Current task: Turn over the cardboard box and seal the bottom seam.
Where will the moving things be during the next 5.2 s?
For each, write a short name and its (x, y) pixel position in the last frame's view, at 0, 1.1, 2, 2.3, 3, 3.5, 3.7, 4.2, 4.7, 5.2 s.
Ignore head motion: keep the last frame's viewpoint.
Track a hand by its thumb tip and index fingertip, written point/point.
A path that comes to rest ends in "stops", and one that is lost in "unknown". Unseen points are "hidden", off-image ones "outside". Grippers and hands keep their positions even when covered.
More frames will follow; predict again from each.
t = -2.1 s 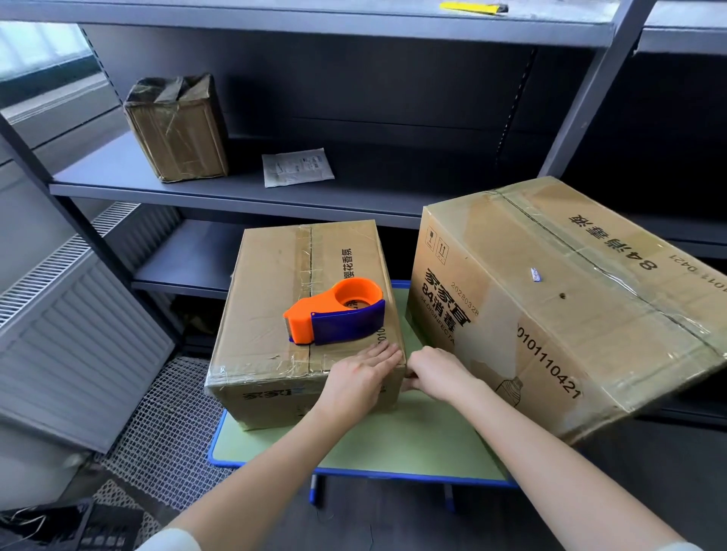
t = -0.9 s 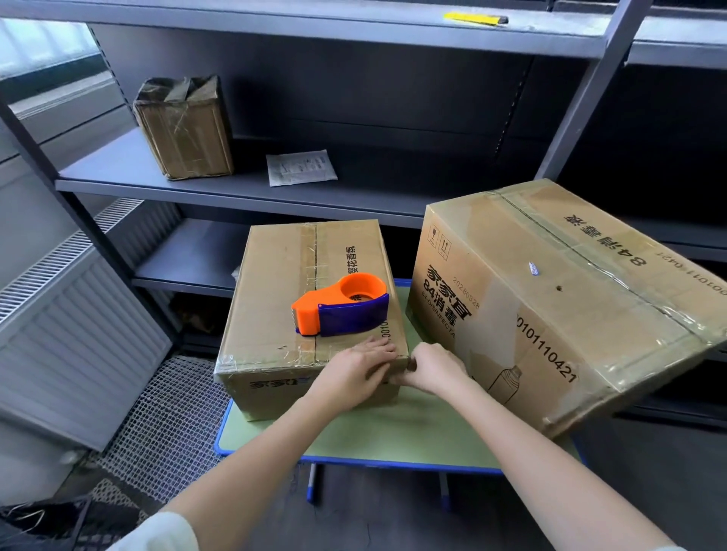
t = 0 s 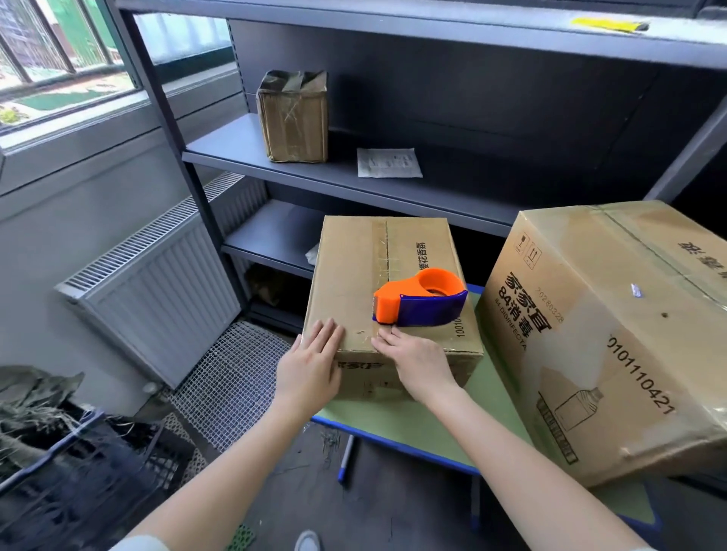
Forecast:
medium brown cardboard box: (389, 298) (384, 310) (382, 307) (383, 304) (376, 310) (375, 321) (376, 322) (389, 320) (389, 322) (374, 322)
left hand: (331, 364)/(337, 342) (378, 397)/(387, 358) (395, 394)/(387, 362) (401, 385)/(388, 367) (376, 367)/(368, 360) (326, 350)/(308, 336) (298, 339)/(278, 318) (341, 384)/(337, 385) (317, 366)/(329, 353) (358, 372)/(360, 368)
right hand: (398, 351)/(369, 330) (385, 391)/(379, 334) (396, 386)/(379, 335) (396, 383)/(379, 337) (391, 386)/(383, 339) (396, 380)/(397, 332) (365, 372)/(359, 328) (437, 347)/(415, 314) (328, 378)/(330, 334) (391, 384)/(369, 347)

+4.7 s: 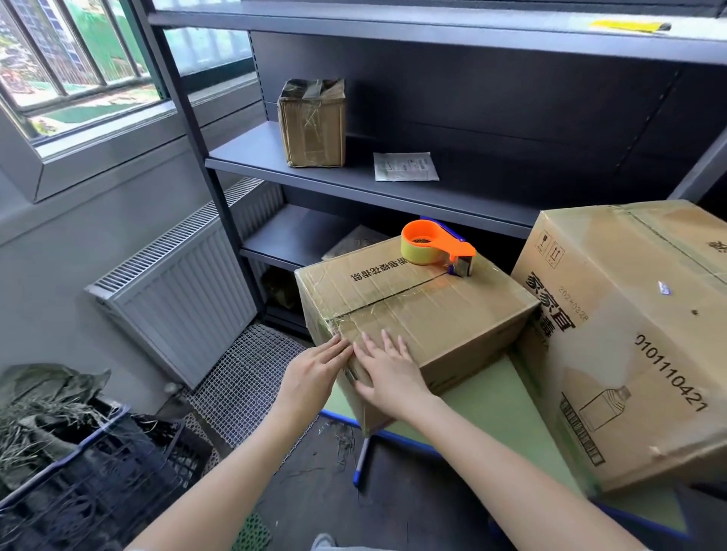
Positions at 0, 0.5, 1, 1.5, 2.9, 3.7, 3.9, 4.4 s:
medium brown cardboard box: (411, 320) (396, 320) (411, 312) (411, 306) (421, 311) (417, 303) stops
orange and blue tape dispenser: (436, 245) (436, 245) (436, 245) (436, 245) (436, 245) (337, 200) (335, 200) (306, 215)
left hand: (341, 363)/(352, 351) (381, 369)/(383, 365) (376, 347)/(375, 339) (367, 339)/(380, 336) (329, 351)/(337, 327) (330, 335)/(336, 341) stops
right hand: (352, 375)/(353, 332) (414, 381)/(392, 346) (428, 363)/(418, 328) (405, 349)/(394, 324) (402, 303)/(394, 297) (380, 264)/(390, 234) (378, 259)/(391, 249) (383, 260)/(405, 288)

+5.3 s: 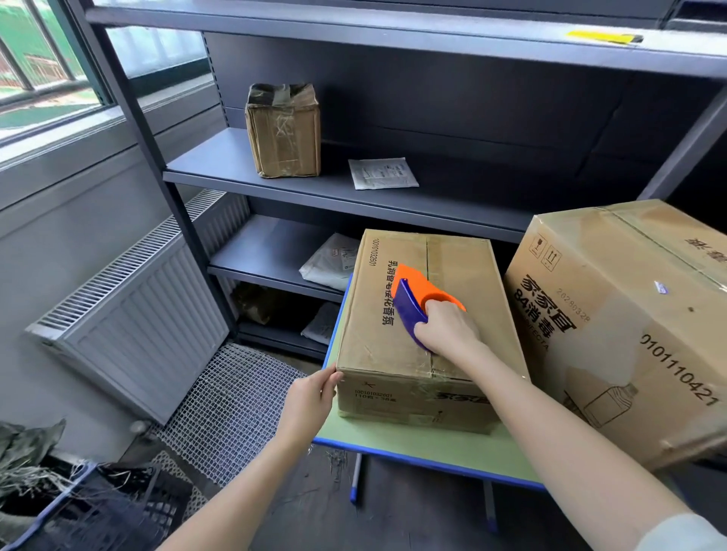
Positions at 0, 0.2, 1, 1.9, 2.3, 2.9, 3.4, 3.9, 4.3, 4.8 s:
orange and blue tape dispenser: (423, 303) (424, 312) (400, 324) (397, 320) (395, 321) (397, 325) (395, 329) (389, 330) (388, 338) (383, 344)
left hand: (337, 371)/(340, 367) (336, 373)/(337, 364) (325, 328)/(333, 313) (358, 315)/(362, 315) (355, 320)/(358, 319) (351, 320)/(351, 316) (352, 321)/(355, 336) (345, 321)/(351, 329) (343, 327)/(344, 344) (332, 331)/(332, 346)
right hand: (425, 323)/(431, 326) (434, 343)/(437, 318) (418, 343)/(416, 329) (419, 333)/(406, 279) (416, 332)/(402, 290) (398, 345)/(402, 297) (426, 346)/(390, 292) (411, 341)/(380, 296) (394, 344)/(377, 292) (402, 341)/(369, 299)

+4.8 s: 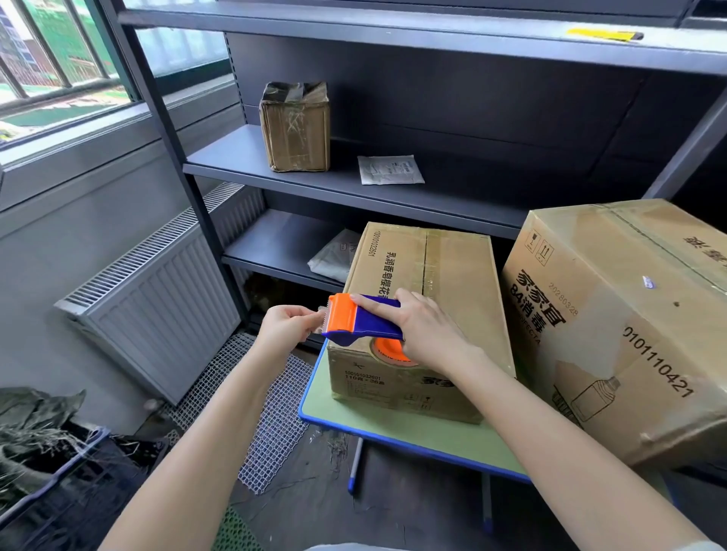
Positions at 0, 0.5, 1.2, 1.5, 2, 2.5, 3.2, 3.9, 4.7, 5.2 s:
medium brown cardboard box: (423, 318) (423, 318) (423, 318) (423, 318) (420, 315) (402, 308) (404, 309) (392, 305) stops
orange and blue tape dispenser: (369, 325) (431, 345) (437, 350) (436, 349) (439, 348) (404, 337) (455, 353) (487, 357) (520, 379) (541, 384)
left hand: (323, 311)/(322, 324) (295, 330)/(292, 347) (315, 334)/(310, 355) (326, 351)/(321, 370) (382, 365)/(374, 343) (349, 336)/(338, 328) (405, 371)/(400, 340) (385, 353)/(374, 340) (443, 384)/(442, 350) (443, 373)/(442, 351)
right hand: (387, 323)/(356, 280) (446, 322)/(397, 303) (445, 323)/(405, 303) (449, 325)/(403, 305) (449, 323)/(405, 304) (413, 311)/(373, 293) (462, 324)/(424, 306) (508, 335)/(455, 310) (541, 356)/(493, 326) (566, 361)/(510, 333)

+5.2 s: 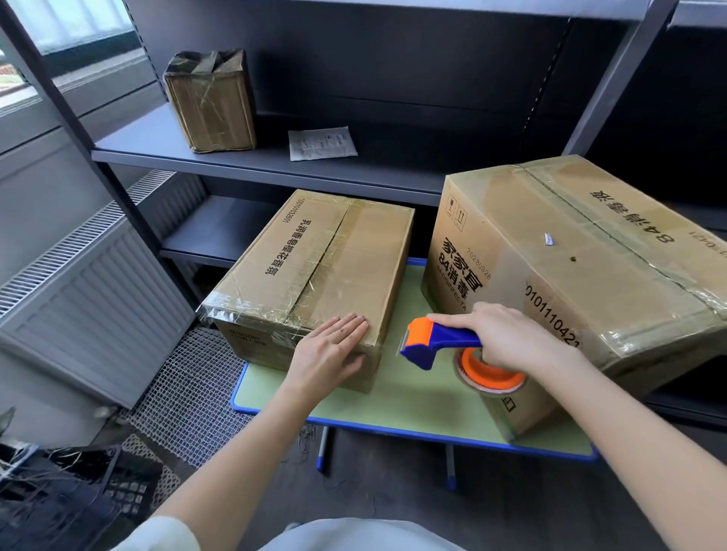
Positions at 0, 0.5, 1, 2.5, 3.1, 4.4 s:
medium brown cardboard box: (315, 284) (312, 283) (312, 279) (317, 288) (323, 293) (331, 285)
orange and blue tape dispenser: (457, 350) (443, 359) (433, 348) (386, 275) stops
left hand: (361, 350)/(363, 328) (354, 361)/(361, 328) (375, 344)/(369, 326) (254, 339)/(264, 336) (248, 335)/(245, 364) (299, 330)/(302, 320)
right hand: (471, 325)/(417, 303) (428, 339)/(410, 328) (432, 352)/(427, 299) (377, 336)/(347, 318) (421, 331)/(430, 302) (379, 331)/(351, 311)

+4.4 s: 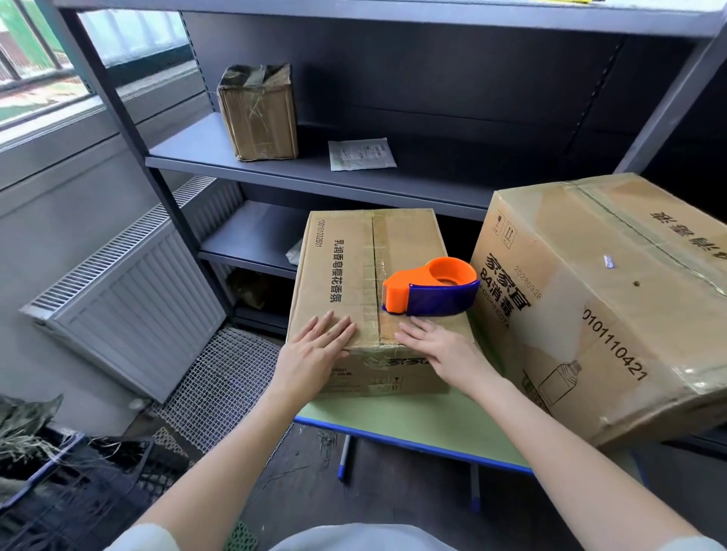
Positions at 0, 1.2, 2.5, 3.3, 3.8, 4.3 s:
orange and blue tape dispenser: (432, 289) (432, 289) (429, 296) (704, 268) (718, 275) (603, 251)
left hand: (345, 341)/(345, 330) (310, 343)/(308, 329) (372, 338)/(380, 322) (586, 295)/(615, 248) (505, 282)/(522, 242) (327, 326)/(315, 289)
right hand: (423, 347)/(395, 324) (464, 342)/(440, 314) (438, 301)/(442, 287) (679, 273)/(694, 253) (568, 272)/(573, 251) (343, 318)/(344, 291)

